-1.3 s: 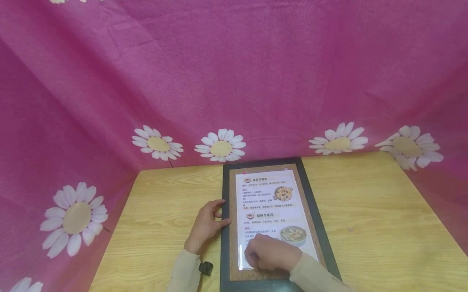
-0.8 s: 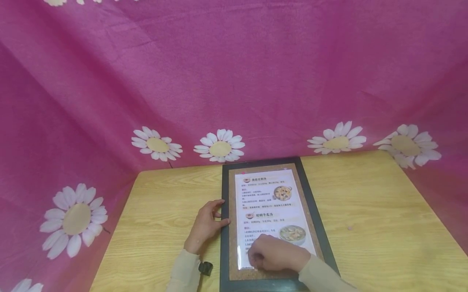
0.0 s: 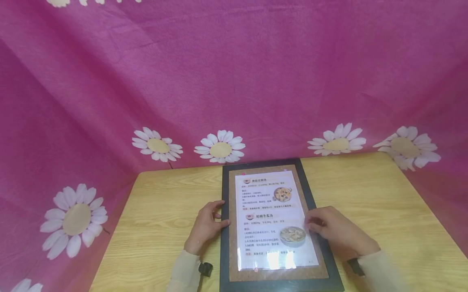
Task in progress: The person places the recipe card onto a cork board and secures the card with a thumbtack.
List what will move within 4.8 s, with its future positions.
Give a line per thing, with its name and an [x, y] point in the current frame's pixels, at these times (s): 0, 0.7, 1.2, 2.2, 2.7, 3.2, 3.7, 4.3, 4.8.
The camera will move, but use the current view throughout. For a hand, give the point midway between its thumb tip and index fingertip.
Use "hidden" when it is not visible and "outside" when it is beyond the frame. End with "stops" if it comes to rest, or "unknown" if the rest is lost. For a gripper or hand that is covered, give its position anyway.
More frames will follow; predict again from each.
small pink thumbtack: [349, 226] [349, 226] [347, 228] [327, 231] [310, 233] [303, 240] [297, 258] [294, 269] [295, 269]
right hand: [305, 223] [346, 220] [346, 225] [326, 227] [308, 231] [302, 237] [305, 255] [299, 264] [299, 262]

